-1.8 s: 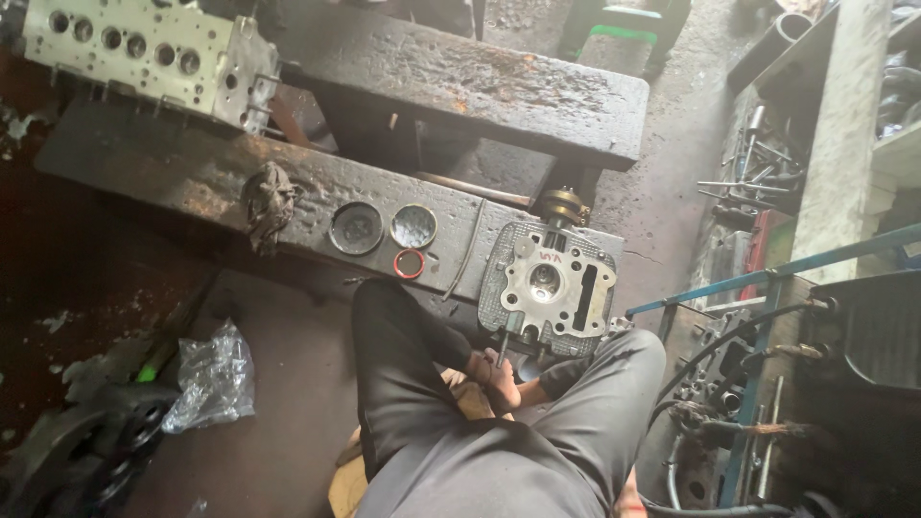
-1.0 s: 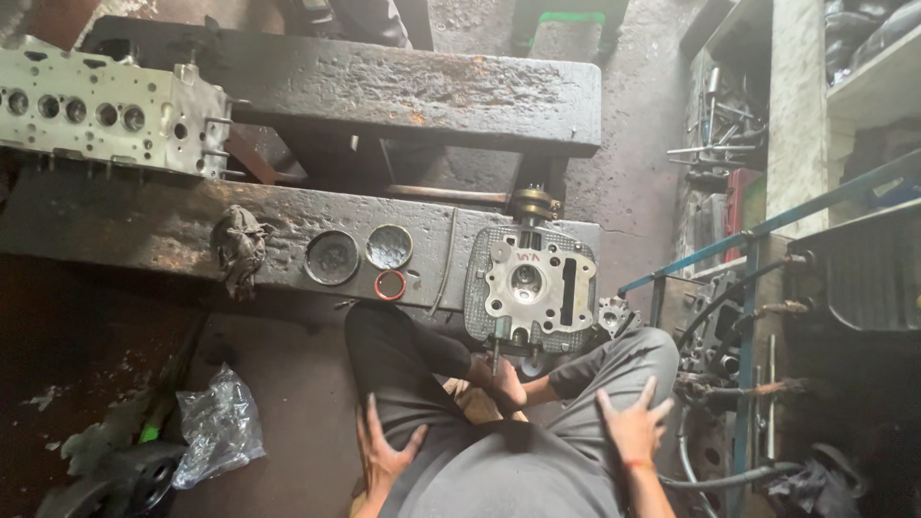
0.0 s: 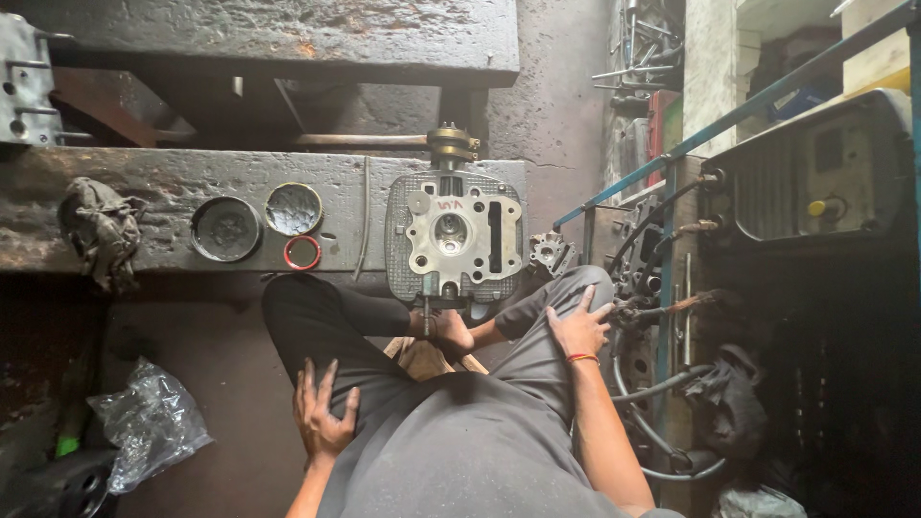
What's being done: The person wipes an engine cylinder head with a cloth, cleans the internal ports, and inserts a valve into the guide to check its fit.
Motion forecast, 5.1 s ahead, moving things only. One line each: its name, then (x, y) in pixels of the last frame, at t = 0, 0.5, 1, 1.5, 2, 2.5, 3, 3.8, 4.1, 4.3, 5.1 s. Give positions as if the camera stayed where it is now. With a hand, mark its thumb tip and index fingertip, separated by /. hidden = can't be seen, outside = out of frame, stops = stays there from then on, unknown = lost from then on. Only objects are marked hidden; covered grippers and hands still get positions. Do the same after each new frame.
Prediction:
left hand: (356, 389)/(336, 359) (354, 390)/(334, 360) (354, 387)/(334, 359) (474, 263)/(438, 199) (463, 254)/(445, 196) (456, 253)/(459, 203) (461, 266)/(452, 206) (459, 258)/(454, 201) (460, 252)/(452, 196) (457, 250)/(450, 199) (449, 239)/(450, 194)
right hand: (546, 308)/(596, 281) (545, 308)/(595, 281) (545, 309)/(595, 281) (478, 247)/(520, 199) (457, 238)/(486, 192) (454, 246)/(469, 200) (462, 250)/(470, 221) (461, 240)/(465, 210) (459, 238)/(465, 206) (457, 235)/(465, 204) (450, 231)/(466, 191)

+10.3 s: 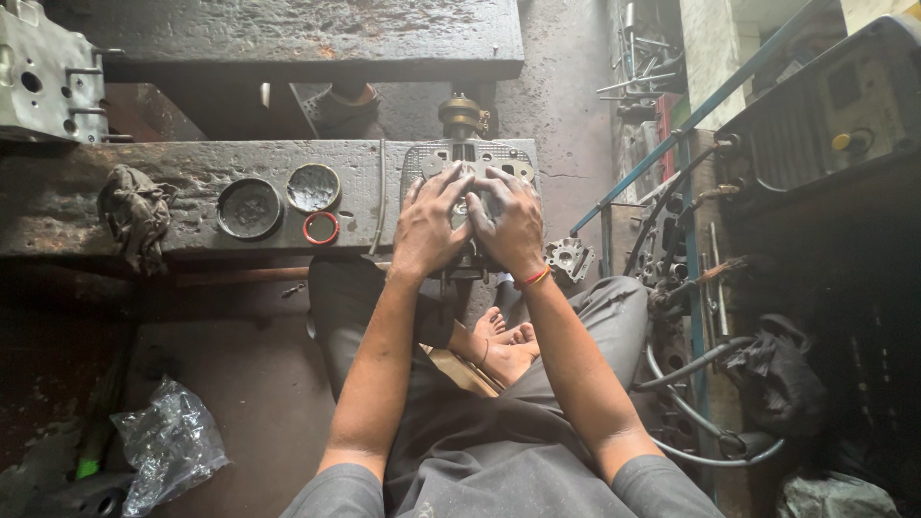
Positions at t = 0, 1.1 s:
left hand: (473, 217)/(468, 173) (341, 185)/(361, 141)
right hand: (469, 197)/(476, 180) (606, 176)/(575, 146)

